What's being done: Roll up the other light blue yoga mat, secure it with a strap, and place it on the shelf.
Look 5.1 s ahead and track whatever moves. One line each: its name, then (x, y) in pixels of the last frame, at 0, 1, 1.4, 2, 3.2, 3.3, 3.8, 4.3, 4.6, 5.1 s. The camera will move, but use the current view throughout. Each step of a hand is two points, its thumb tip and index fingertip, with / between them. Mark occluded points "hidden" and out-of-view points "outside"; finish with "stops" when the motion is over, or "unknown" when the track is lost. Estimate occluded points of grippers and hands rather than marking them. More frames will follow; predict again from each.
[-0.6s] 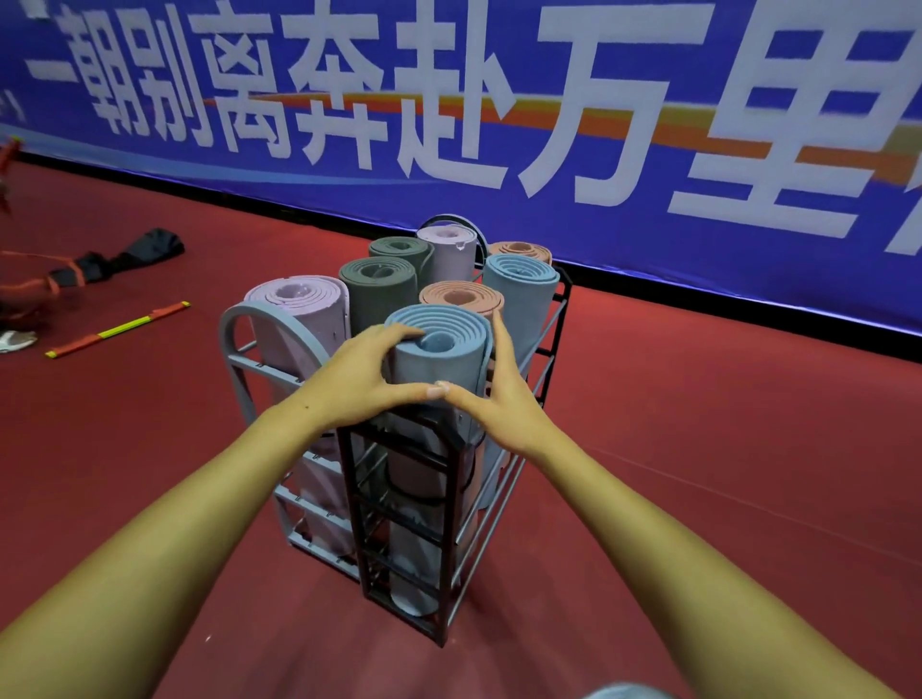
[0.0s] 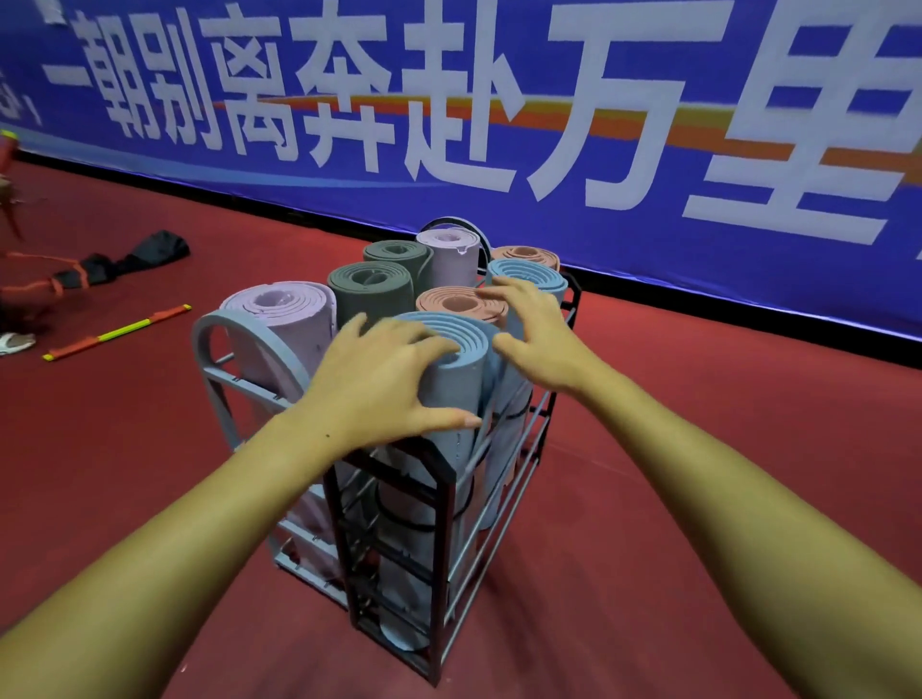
rolled light blue yoga mat: (435, 418) (413, 417) (412, 416) (429, 421) (414, 431) stops
left hand: (476, 415)/(450, 348) (439, 386)/(400, 372) (434, 388)/(397, 374) (513, 347)/(451, 334) (428, 300)/(395, 283) (365, 312)/(325, 288) (344, 328)/(308, 287) (409, 269)/(376, 253) (436, 282)/(401, 267) (424, 266)/(398, 258)
right hand: (498, 334)/(481, 296) (480, 348)/(466, 304) (529, 317)/(534, 270) (530, 322)/(510, 280) (418, 272)/(428, 258) (387, 279)/(386, 257) (348, 309)/(341, 276) (420, 248)/(407, 237) (468, 264)/(458, 240) (449, 257)/(451, 244)

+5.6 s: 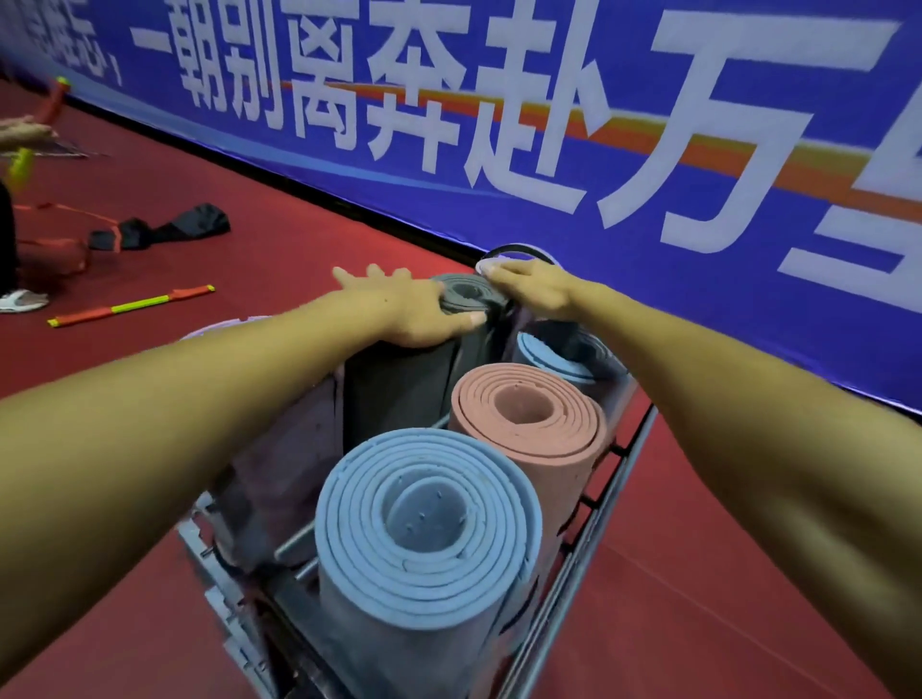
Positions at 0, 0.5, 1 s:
left hand: (491, 313)/(451, 279) (507, 366)/(441, 325) (521, 450)/(444, 396)
right hand: (483, 267)/(486, 272) (480, 270)/(497, 259) (547, 332)/(577, 320)

